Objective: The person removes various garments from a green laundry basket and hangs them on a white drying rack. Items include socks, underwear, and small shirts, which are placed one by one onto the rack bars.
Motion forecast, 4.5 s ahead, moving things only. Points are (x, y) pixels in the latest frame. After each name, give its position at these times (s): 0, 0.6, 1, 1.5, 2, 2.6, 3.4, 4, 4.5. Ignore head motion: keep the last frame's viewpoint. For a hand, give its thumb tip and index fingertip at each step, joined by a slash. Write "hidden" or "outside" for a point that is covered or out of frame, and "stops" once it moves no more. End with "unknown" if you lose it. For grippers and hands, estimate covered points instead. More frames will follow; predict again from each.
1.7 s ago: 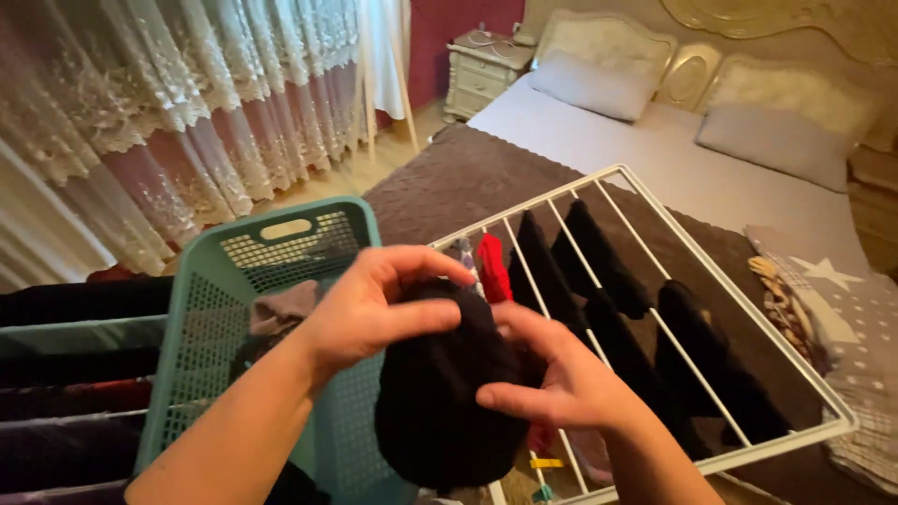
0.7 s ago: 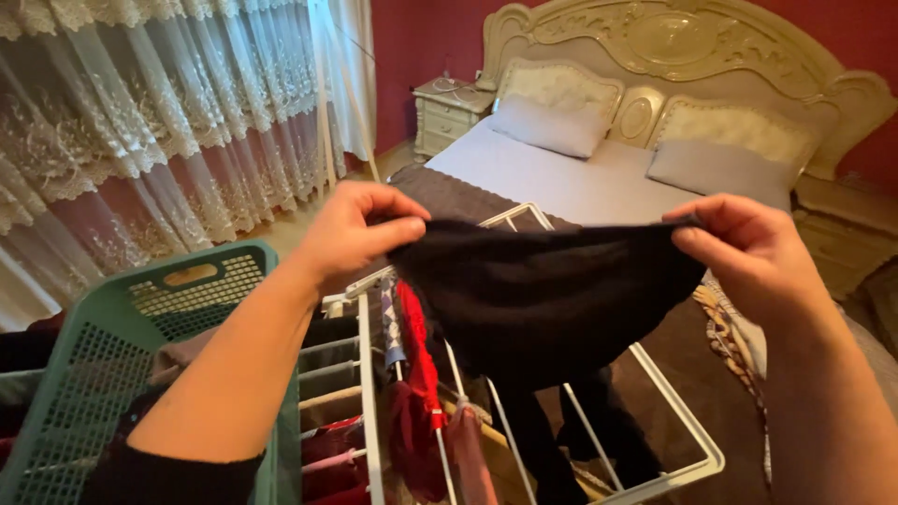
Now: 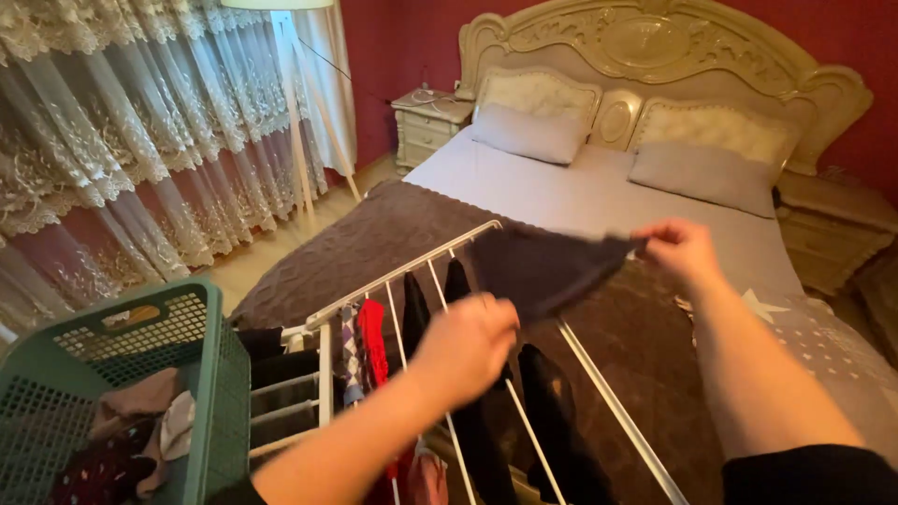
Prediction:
black underwear: (540, 269) (579, 296) (572, 298) (493, 276) (530, 277) (506, 268) (505, 263) hidden hidden
left hand: (509, 333)/(509, 330) (631, 392)/(620, 382) (509, 282)/(492, 270) (449, 287)/(426, 279) (474, 298)/(473, 277) (533, 335)/(521, 333) (508, 355)/(512, 344) outside/(108, 459) outside
right hand: (641, 243)/(638, 232) (641, 231)/(643, 223) (617, 222)/(624, 211) (548, 226)/(549, 224) (598, 296)/(598, 300) (576, 291)/(567, 296) (495, 274)/(496, 269) (368, 333)/(365, 314) (26, 483)/(54, 418)

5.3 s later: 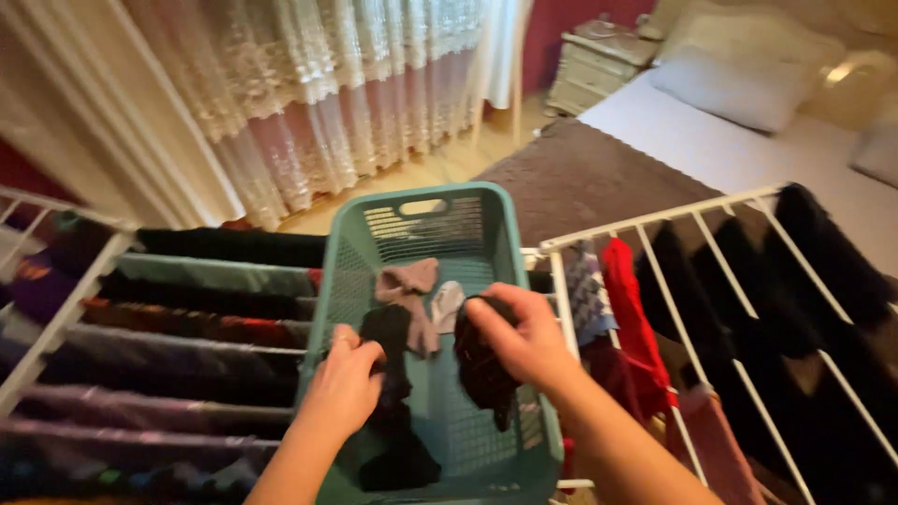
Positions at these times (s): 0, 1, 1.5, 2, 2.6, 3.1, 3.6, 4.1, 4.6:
black sock with lightning pattern: hidden outside (879, 440) outside outside outside outside stops
black sock with lightning pattern: hidden (809, 494) outside outside outside outside outside outside outside
left hand: (385, 375)/(382, 362) (726, 433)/(695, 445) (733, 420)/(718, 426) outside outside (846, 476)/(790, 434) outside (897, 383)/(883, 376) (855, 383)/(822, 357)
right hand: (472, 301)/(479, 321) outside outside outside outside outside outside outside outside

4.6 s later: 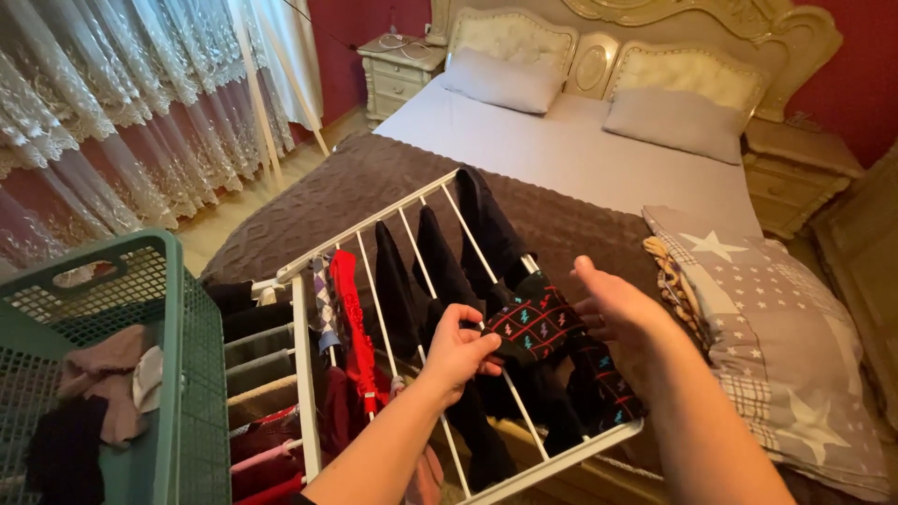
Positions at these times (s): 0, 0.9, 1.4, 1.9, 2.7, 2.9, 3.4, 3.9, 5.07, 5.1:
black sock with lightning pattern: (536, 325) hidden hidden hidden hidden hidden hidden (559, 311) stops
short black sock: hidden hidden outside outside outside outside outside outside (400, 437) (398, 441)
short black sock: hidden hidden hidden hidden (78, 500) (126, 493) outside (12, 496) hidden hidden
left hand: (497, 339)/(481, 321) (355, 385)/(347, 366) (105, 455)/(114, 442) (3, 446)/(4, 418) (57, 477)/(70, 456) (132, 462)/(97, 435) outside/(51, 433) (38, 488)/(106, 425) (391, 459)/(396, 454) (392, 459)/(396, 455)
right hand: (580, 255)/(572, 271) (513, 273)/(520, 323) (290, 421)/(292, 387) (107, 431)/(126, 423) (41, 410)/(53, 420) (52, 418)/(71, 422) (19, 433)/(53, 437) (217, 382)/(224, 364) (423, 439)/(462, 392) (424, 437)/(463, 395)

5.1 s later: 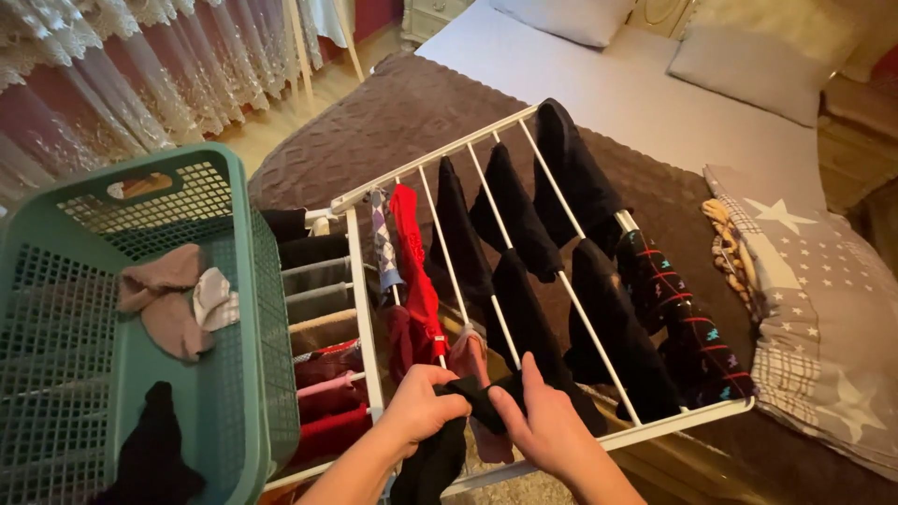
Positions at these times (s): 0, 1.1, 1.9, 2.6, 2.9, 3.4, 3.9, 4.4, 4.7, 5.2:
short black sock: (494, 400) (543, 420) stops
short black sock: hidden (490, 379) (515, 334) (489, 361) (514, 348) (518, 363) stops
long black sock: (428, 470) (408, 450) (439, 447) (438, 460) (438, 431) (446, 397) (453, 330) (500, 343) (510, 351) (499, 301)
left hand: (465, 409)/(469, 406) (486, 403)/(485, 377) (463, 348)/(462, 362) (482, 376)/(458, 389) (453, 339)/(452, 340) (469, 366)/(474, 344) (454, 324)/(470, 303) (453, 345)/(455, 348) (441, 345)/(444, 334) (348, 294)/(339, 297)
right hand: (498, 391)/(532, 351) (520, 325)/(526, 333) (586, 323)/(582, 319) (490, 349)/(516, 327) (454, 386)/(474, 354) (500, 311)/(504, 321) (499, 311)/(490, 302) (572, 298)/(565, 313) (553, 314)/(562, 321) (616, 293)/(622, 297)

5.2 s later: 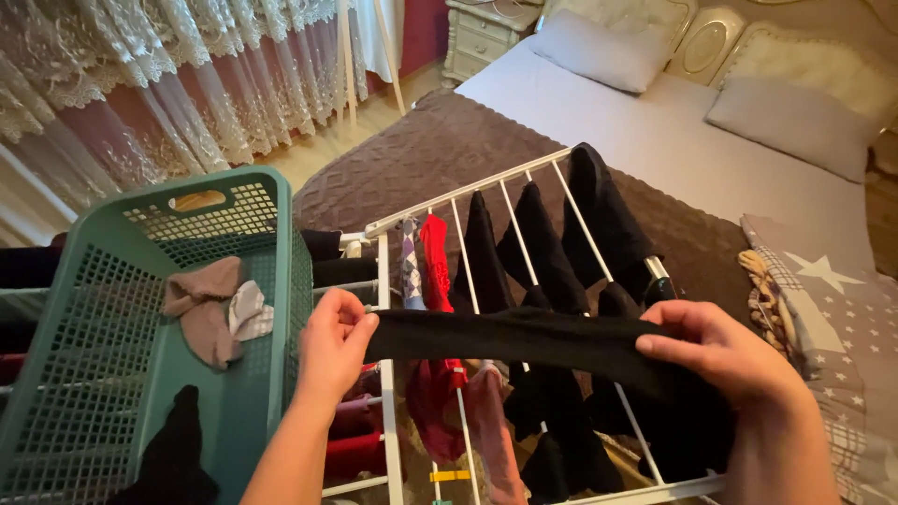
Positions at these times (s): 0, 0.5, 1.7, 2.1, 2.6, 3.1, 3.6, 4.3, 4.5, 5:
long black sock: (519, 339) (650, 392) (619, 412) (603, 403) hidden hidden hidden hidden hidden hidden
long black sock: (174, 460) (174, 460) (174, 460) (179, 472) (182, 480) (44, 313) (376, 359) (663, 337) (628, 340) (559, 371)
left hand: (372, 318)/(363, 320) (498, 418)/(518, 402) (605, 384)/(604, 388) (406, 234)/(433, 215) (230, 410)/(203, 395) (95, 290)/(147, 265) (266, 274)/(277, 208) (588, 357)/(614, 357) (582, 359)/(594, 352) (498, 344)/(514, 342)
right hand: (640, 343)/(646, 348) (755, 338)/(761, 320) (631, 416)/(625, 396) (601, 397)/(634, 351) unknown

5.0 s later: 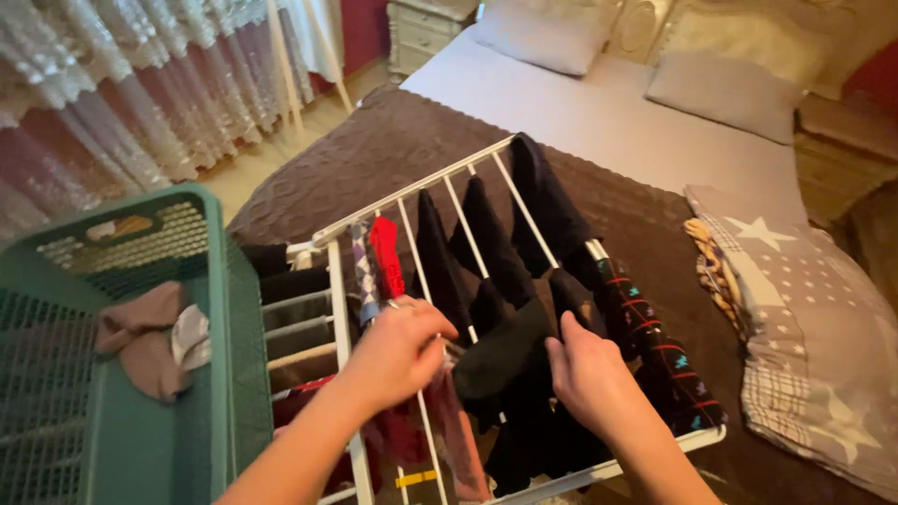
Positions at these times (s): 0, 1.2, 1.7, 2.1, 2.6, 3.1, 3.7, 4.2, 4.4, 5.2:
taupe sock: (139, 314) (148, 308) (158, 347) (101, 496) outside outside outside outside outside outside
taupe sock: (153, 366) (162, 364) (101, 392) outside outside outside hidden hidden outside hidden
left hand: (438, 343)/(455, 340) (159, 343)/(110, 313) (103, 370)/(130, 348) outside/(38, 483) outside outside unknown

